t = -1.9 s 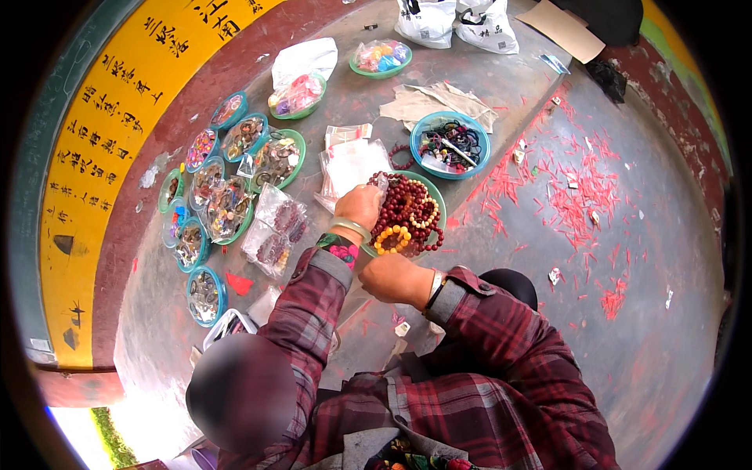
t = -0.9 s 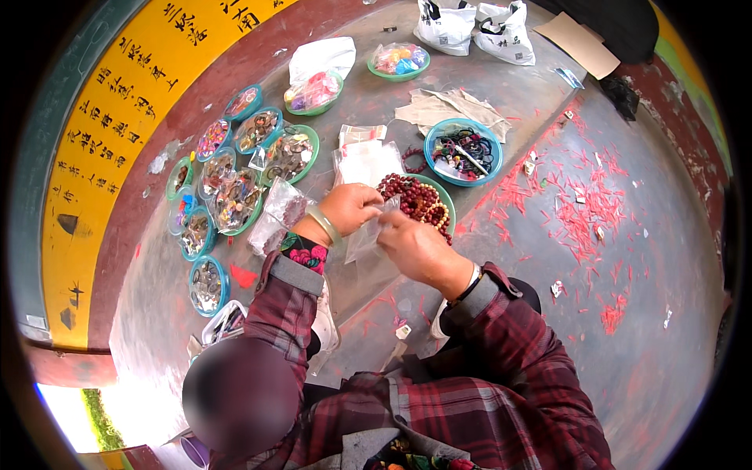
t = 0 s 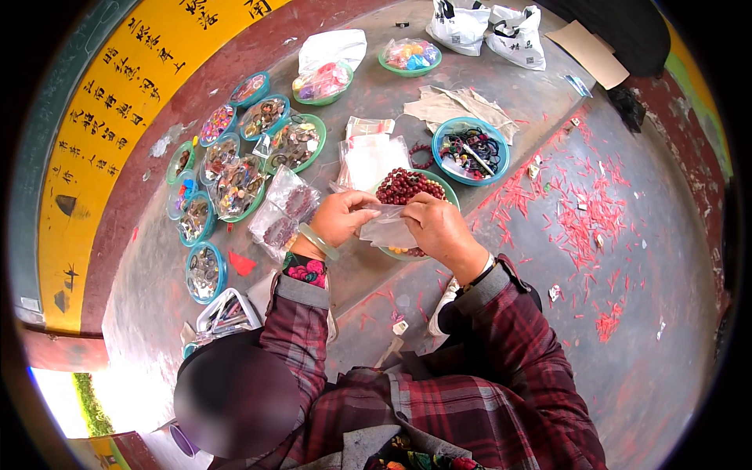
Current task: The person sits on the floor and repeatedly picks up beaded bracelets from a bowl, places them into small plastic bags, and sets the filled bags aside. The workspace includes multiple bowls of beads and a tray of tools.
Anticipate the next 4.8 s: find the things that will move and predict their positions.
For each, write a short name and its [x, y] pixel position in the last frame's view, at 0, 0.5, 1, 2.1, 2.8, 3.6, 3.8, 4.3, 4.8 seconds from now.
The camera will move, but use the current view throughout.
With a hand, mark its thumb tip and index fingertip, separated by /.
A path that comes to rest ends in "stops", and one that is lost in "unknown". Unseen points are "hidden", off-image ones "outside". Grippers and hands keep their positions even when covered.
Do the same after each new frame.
bunch of empty clear plastic bags: [388, 228] [384, 225] [381, 211] [405, 233] [415, 225] [390, 246] [382, 256] hidden hidden
small clear zip bag: [293, 195] [293, 195] [293, 195] [293, 195] [293, 195] [293, 195] [291, 194] [325, 160] [432, 207]
dark red bead bracelet: [298, 201] [298, 201] [298, 201] [298, 201] [298, 201] [298, 201] [299, 198] [321, 164] [396, 180]
left hand: [373, 215]/[377, 203] [367, 195]/[374, 194] [346, 179]/[361, 188] [402, 223]/[410, 213] [383, 229]/[386, 228] [302, 213]/[300, 205] [294, 204]/[292, 199] [308, 154]/[312, 153] [411, 188]/[415, 192]
right hand: [408, 217]/[407, 216] [408, 214]/[409, 215] [406, 220]/[404, 215] [415, 222]/[407, 204] [436, 198]/[434, 196] [414, 227]/[412, 222] [402, 237]/[399, 232] [378, 271]/[379, 268] [386, 297]/[389, 298]

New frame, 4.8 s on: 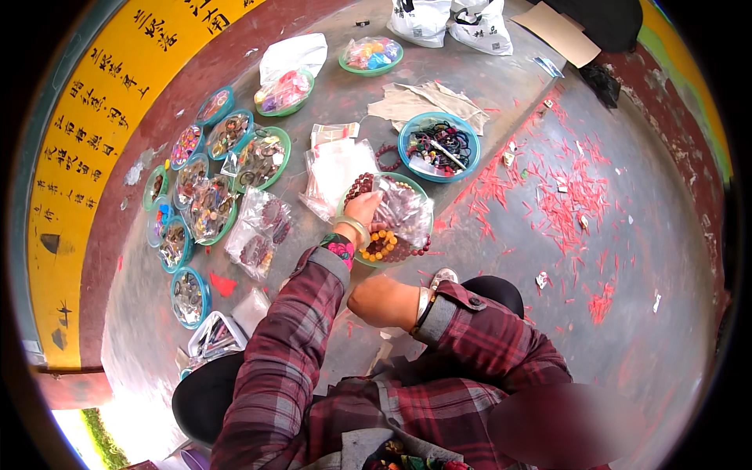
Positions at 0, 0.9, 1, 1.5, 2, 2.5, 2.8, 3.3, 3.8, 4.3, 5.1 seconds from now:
bunch of empty clear plastic bags: hidden hidden hidden hidden [352, 253] [352, 246] [361, 252] [359, 252] [363, 257] [361, 245] [340, 282]
small clear zip bag: [402, 211] [392, 209] [391, 209] [362, 215] [346, 253] [346, 230] [353, 251] hidden hidden hidden hidden
left hand: [379, 193]/[385, 196] [371, 191]/[369, 187] [368, 190]/[367, 186] [335, 193]/[340, 191] [347, 238]/[349, 229] [333, 216]/[340, 212] [354, 227]/[360, 219] [357, 234]/[366, 222] [363, 236]/[371, 226] [303, 230]/[300, 225] [269, 213]/[265, 208]
right hand: [363, 309]/[367, 309] [363, 305]/[367, 306] [363, 305]/[366, 306] [370, 292]/[370, 293] [375, 238]/[375, 237] [364, 243]/[367, 238] [367, 230]/[372, 228] [373, 224]/[369, 204] [383, 229]/[383, 227] [392, 232]/[385, 224] [356, 277]/[359, 274]

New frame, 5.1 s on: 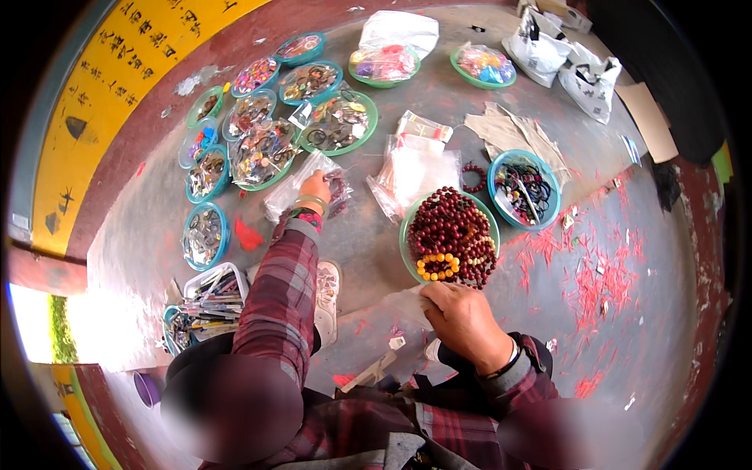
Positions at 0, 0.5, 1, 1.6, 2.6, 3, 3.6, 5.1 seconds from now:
bunch of empty clear plastic bags: [408, 304] hidden hidden hidden [424, 276] [420, 276] [407, 287] [417, 271]
small clear zip bag: [327, 182] [399, 196] [448, 221] [482, 227] [445, 292] [429, 282] [416, 245] [419, 284]
dark red bead bracelet: [334, 187] [400, 193] [445, 225] hidden hidden hidden hidden hidden
left hand: [326, 183]/[323, 176] [391, 182]/[388, 180] [439, 227]/[430, 228] [466, 222]/[461, 218] [444, 256]/[443, 239] [413, 238]/[419, 233] [393, 208]/[400, 215] [380, 258]/[384, 253]
right hand: [427, 305]/[431, 303] [414, 315]/[412, 311] [414, 319]/[414, 317] [412, 314]/[410, 310] [459, 271]/[458, 266] [460, 273]/[458, 265] [437, 288]/[435, 277] [459, 257]/[457, 251]

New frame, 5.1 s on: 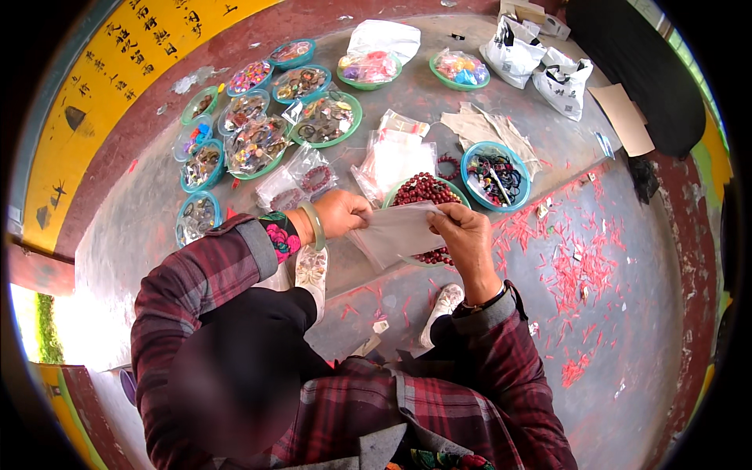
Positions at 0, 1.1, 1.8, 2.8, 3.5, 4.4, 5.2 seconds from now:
bunch of empty clear plastic bags: [397, 234] [356, 198] [271, 264] [272, 268] [275, 269] hidden hidden
left hand: [364, 226]/[368, 221] [334, 186]/[331, 190] [254, 264]/[257, 265] [253, 273]/[245, 260] [286, 284]/[268, 269] [293, 218]/[291, 209] [278, 204]/[278, 200]
right hand: [433, 216]/[431, 212] [447, 204]/[444, 203] [415, 235]/[419, 237] [406, 253]/[413, 258] [404, 259]/[409, 262] [402, 267]/[410, 269] [408, 271]/[417, 274]

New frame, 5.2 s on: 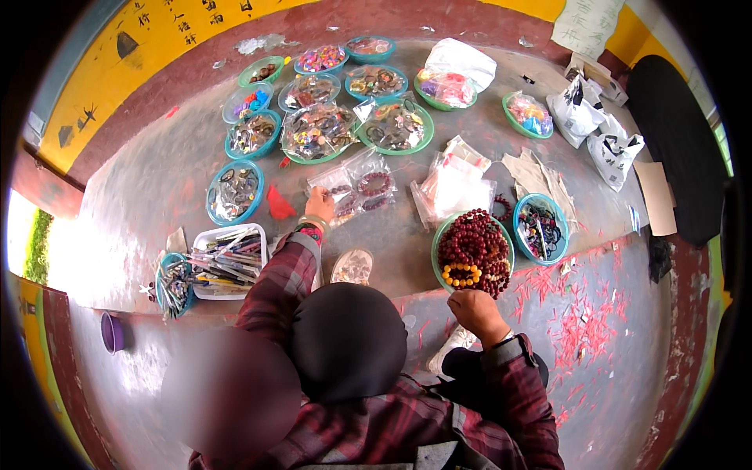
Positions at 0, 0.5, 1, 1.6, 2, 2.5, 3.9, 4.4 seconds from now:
small clear zip bag: [333, 190] [458, 238] [499, 239] [502, 240] [508, 230] [494, 247] [489, 246] [498, 258]
dark red bead bracelet: [338, 196] [453, 239] [490, 231] [488, 225] hidden hidden hidden hidden
left hand: [331, 198]/[332, 194] [455, 220]/[464, 226] [480, 226]/[495, 220] [497, 218]/[505, 220] [499, 213]/[501, 213] [502, 235]/[499, 230] [458, 216]/[458, 222] [401, 141]/[401, 153]
right hand: [452, 301]/[457, 306] [485, 239]/[494, 213] [515, 229]/[513, 227] [527, 228]/[526, 224] [541, 232]/[550, 218] [506, 242]/[505, 236] [532, 228]/[524, 243] [532, 241]/[530, 253]

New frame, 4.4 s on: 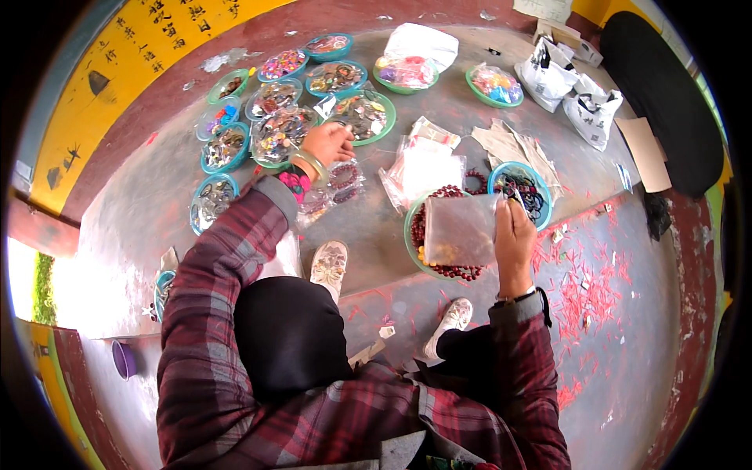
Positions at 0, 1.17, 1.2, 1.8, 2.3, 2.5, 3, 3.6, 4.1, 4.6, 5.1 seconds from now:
small clear zip bag: [461, 230] [409, 273] [411, 273] hidden hidden hidden hidden hidden hidden hidden hidden
small clear zip bag: [307, 181] [307, 181] [307, 181] [343, 173] [468, 206] [493, 219] [477, 217] [491, 215] [506, 212] [509, 219] [495, 248]
dark red bead bracelet: hidden hidden hidden [350, 175] [442, 192] [460, 205] [445, 204] hidden hidden hidden [469, 209]
left hand: [349, 130]/[353, 141] [323, 201]/[318, 195] [322, 199]/[316, 194] [354, 184]/[349, 180] [436, 170]/[442, 167] [447, 185]/[451, 182] [438, 186]/[437, 182] [462, 183]/[462, 180] [476, 177]/[476, 174] [475, 181]/[477, 175] [447, 215]/[474, 196]
right hand: [496, 207]/[497, 221] [395, 289]/[410, 290] [395, 289]/[410, 290] [397, 291]/[405, 291] [391, 293]/[392, 295] [397, 293]/[399, 296] [393, 298]/[394, 300] [397, 297]/[398, 300] [397, 297]/[398, 300] [405, 295]/[404, 296] [466, 232]/[467, 228]

